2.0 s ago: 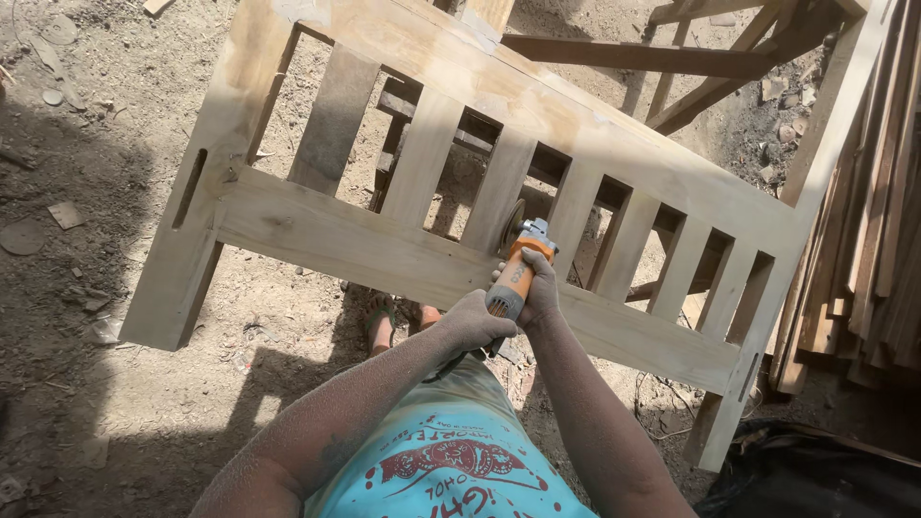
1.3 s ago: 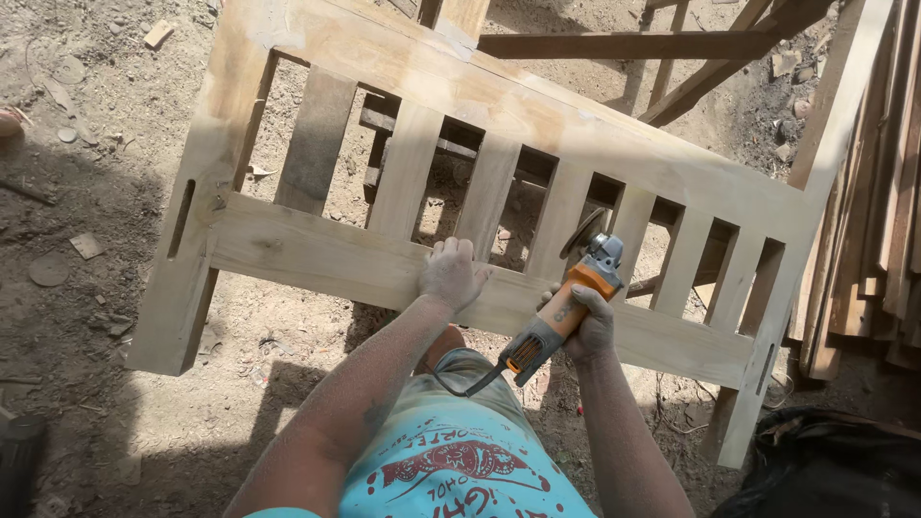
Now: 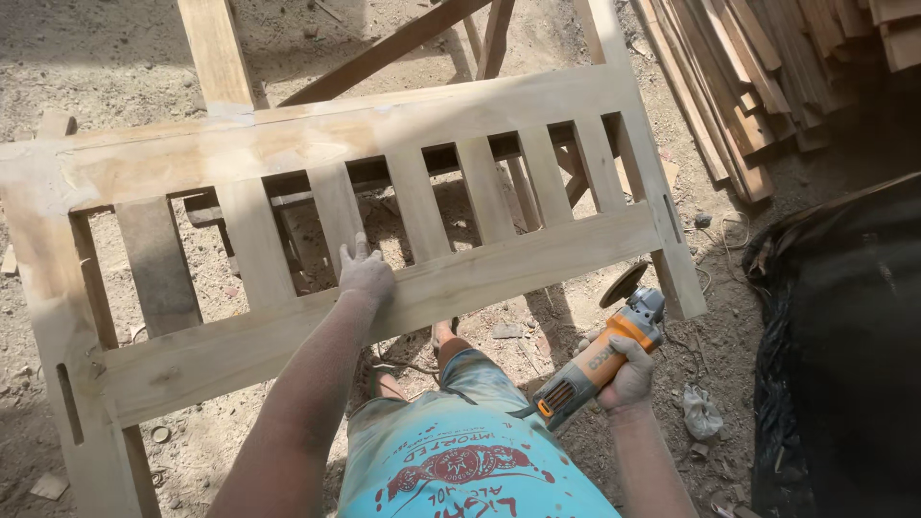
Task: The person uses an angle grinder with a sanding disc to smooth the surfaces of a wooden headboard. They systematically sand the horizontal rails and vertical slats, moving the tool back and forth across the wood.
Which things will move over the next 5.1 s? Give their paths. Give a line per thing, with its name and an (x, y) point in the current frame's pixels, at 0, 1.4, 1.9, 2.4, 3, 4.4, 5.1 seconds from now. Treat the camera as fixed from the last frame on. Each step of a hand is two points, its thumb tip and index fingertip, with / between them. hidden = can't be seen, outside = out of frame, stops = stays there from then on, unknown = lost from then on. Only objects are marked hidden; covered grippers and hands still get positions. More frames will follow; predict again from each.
orange and grey angle grinder: (604, 355) (674, 247) (669, 184) (661, 227) (654, 276) (840, 436) (851, 445)
slatted wooden headboard: (417, 204) (374, 203) (353, 140) (379, 193) (383, 225) (536, 244) (540, 248)
left hand: (385, 275)/(380, 270) (297, 302)/(309, 313) (268, 252)/(292, 267) (305, 298)/(316, 297) (312, 337)/(330, 376) (555, 306)/(534, 274) (539, 295)/(506, 277)
right hand: (614, 337)/(604, 323) (679, 190)/(660, 183) (685, 171)/(664, 165) (660, 202)/(639, 195) (670, 269)/(648, 258) (862, 416)/(829, 400) (867, 405)/(836, 389)

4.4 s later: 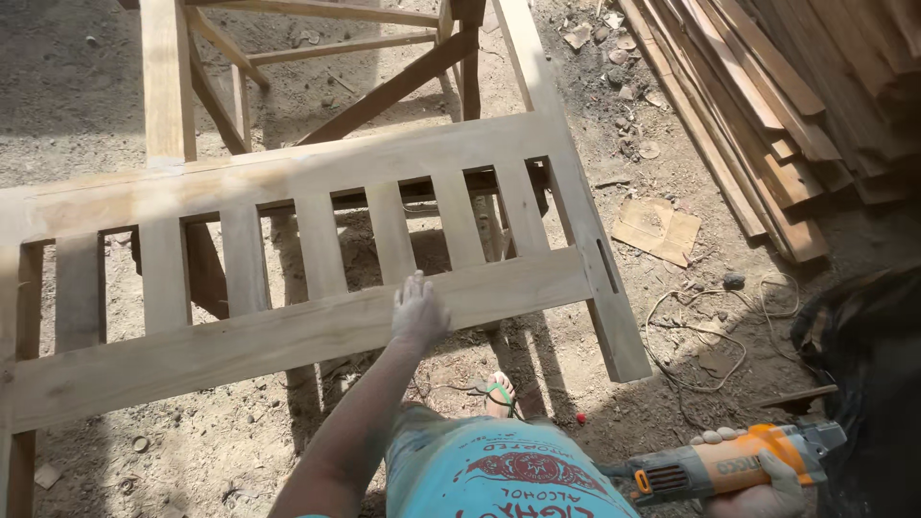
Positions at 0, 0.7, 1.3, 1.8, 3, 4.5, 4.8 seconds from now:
orange and grey angle grinder: (737, 465) (754, 476) (737, 422) (746, 412) (593, 318) (561, 248) (560, 274)
slatted wooden headboard: (321, 248) (272, 305) stops
left hand: (444, 309)/(422, 275) (423, 297)/(394, 279) (416, 278)/(387, 285) (417, 284)/(380, 264) (625, 345)/(628, 350) (592, 265)/(590, 273) (588, 292)/(591, 299)
right hand: (760, 442)/(732, 421) (774, 429)/(749, 406) (766, 427)/(744, 406) (774, 403)/(748, 380) (575, 313)/(579, 312) (543, 237)/(551, 238) (542, 266)/(550, 266)

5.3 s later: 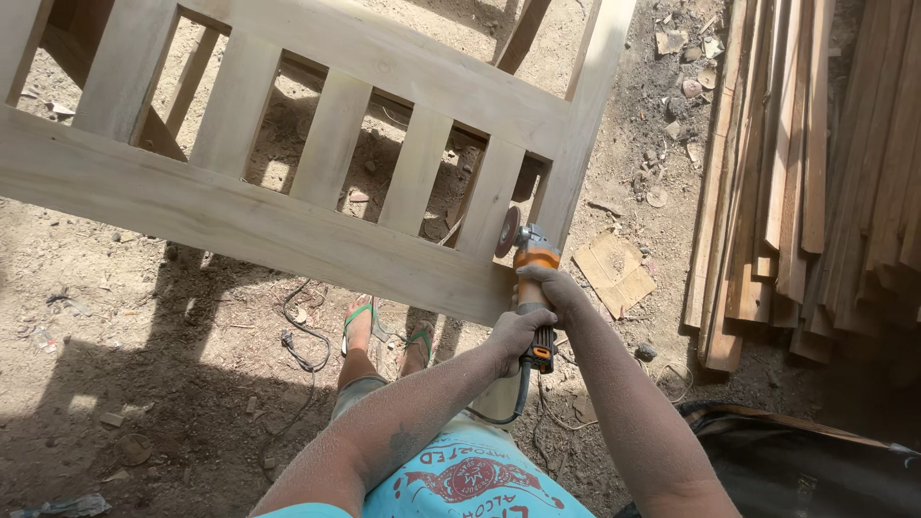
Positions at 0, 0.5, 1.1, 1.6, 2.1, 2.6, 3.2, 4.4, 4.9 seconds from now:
orange and grey angle grinder: (534, 285) (529, 273) (501, 259) (497, 222) (492, 189) (492, 173) (492, 207) (506, 185) (505, 183)
left hand: (554, 316)/(549, 323) (550, 308)/(544, 315) (516, 299)/(512, 304) (512, 256)/(511, 264) (508, 218)/(503, 229) (508, 204)/(502, 215) (510, 240)/(504, 253) (524, 214)/(515, 228) (512, 234)/(506, 239)
right hand: (521, 270)/(526, 272) (518, 259)/(521, 263) (491, 245)/(494, 251) (486, 206)/(490, 213) (481, 173)/(487, 182) (482, 158)/(487, 167) (483, 198)/(487, 207) (494, 171)/(497, 180) (494, 173)/(494, 182)

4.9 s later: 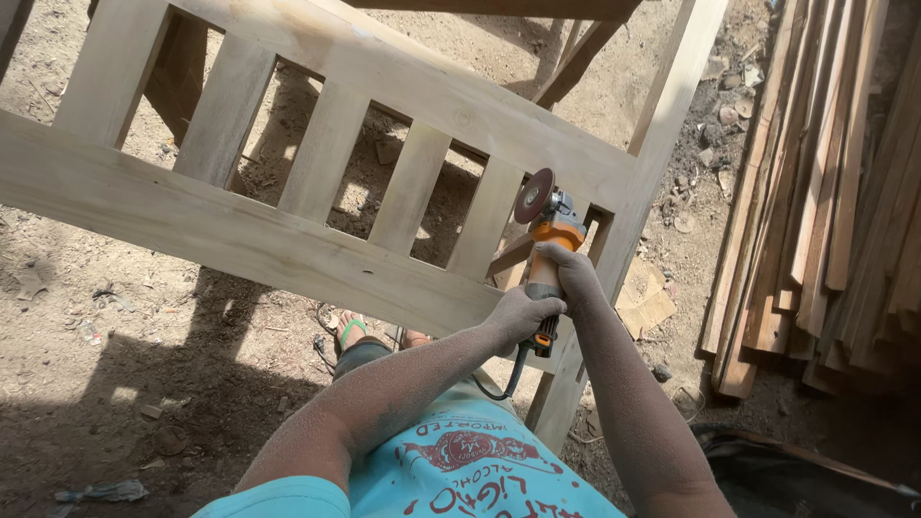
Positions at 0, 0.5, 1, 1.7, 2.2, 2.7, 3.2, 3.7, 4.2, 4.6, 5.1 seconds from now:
orange and grey angle grinder: (550, 256) (505, 283) (508, 262) (515, 226) (518, 222) (512, 256) (506, 269) (515, 238) (468, 250) (448, 244) (455, 235)
left hand: (560, 310)/(552, 311) (525, 324)/(518, 327) (529, 298)/(524, 305) (536, 264)/(527, 272) (538, 261)/(528, 268) (535, 291)/(526, 297) (529, 301)/(519, 309) (536, 271)/(526, 279) (482, 300)/(479, 300) (461, 286)/(458, 290) (470, 273)/(465, 282)
right hand: (539, 247)/(536, 252) (495, 269)/(496, 271) (498, 246)/(499, 251) (504, 212)/(505, 221) (507, 208)/(510, 216) (503, 241)/(504, 246) (495, 254)/(498, 259) (501, 222)/(502, 229) (458, 237)/(462, 243) (438, 230)/(442, 235) (445, 221)/(453, 226)

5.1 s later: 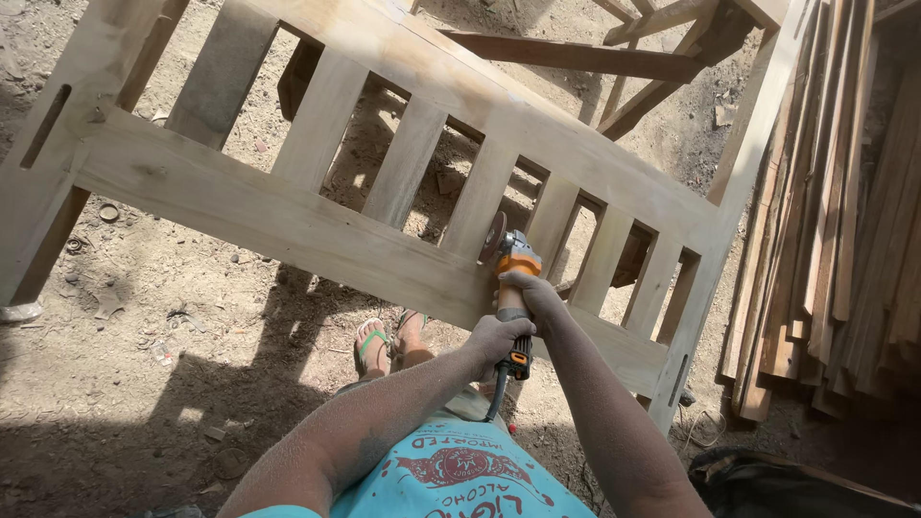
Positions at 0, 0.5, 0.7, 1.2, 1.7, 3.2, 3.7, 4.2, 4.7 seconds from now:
orange and grey angle grinder: (514, 289) (519, 258) (522, 252) (526, 251) (513, 288) (442, 250) (453, 208) (455, 185) (459, 202)
left hand: (532, 327)/(524, 335) (539, 297)/(532, 304) (543, 289)/(535, 296) (548, 287)/(536, 294) (537, 325)/(526, 332) (457, 292)/(455, 294) (466, 241)/(463, 250) (471, 219)/(464, 230) (477, 235)/(467, 244)
right hand: (505, 275)/(507, 279) (510, 246)/(509, 253) (512, 240)/(510, 246) (516, 236)/(517, 242) (503, 276)/(501, 279) (432, 235)/(434, 240) (444, 193)/(446, 201) (444, 171)/(449, 184) (449, 187)/(453, 196)

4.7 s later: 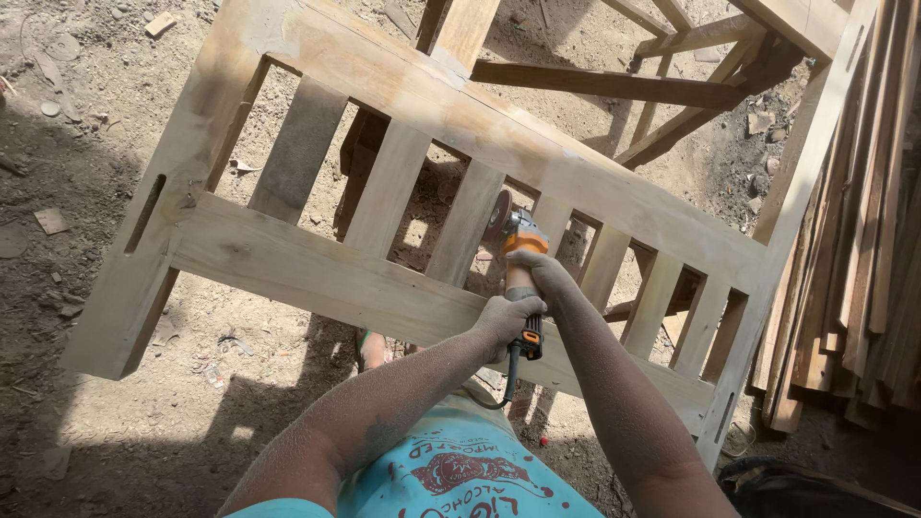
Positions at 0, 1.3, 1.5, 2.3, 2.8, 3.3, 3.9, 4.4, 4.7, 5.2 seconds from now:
orange and grey angle grinder: (521, 268) (522, 275) (526, 286) (447, 291) (458, 268) (461, 234) (462, 224) (452, 257) (447, 277) (451, 263)
left hand: (543, 306)/(531, 311) (545, 316)/(535, 324) (544, 328)/(535, 332) (462, 337)/(458, 341) (474, 312)/(471, 317) (477, 272)/(471, 282) (475, 260)/(470, 269) (466, 297)/(461, 305) (461, 317)/(456, 325) (466, 299)/(462, 309)
right hand: (510, 254)/(511, 257) (511, 266)/(508, 273) (517, 270)/(515, 276) (437, 274)/(443, 275) (451, 256)/(453, 263) (453, 220)/(455, 228) (452, 208)/(458, 218) (444, 243)/(447, 251) (439, 263)/(444, 269) (439, 247)/(444, 254)

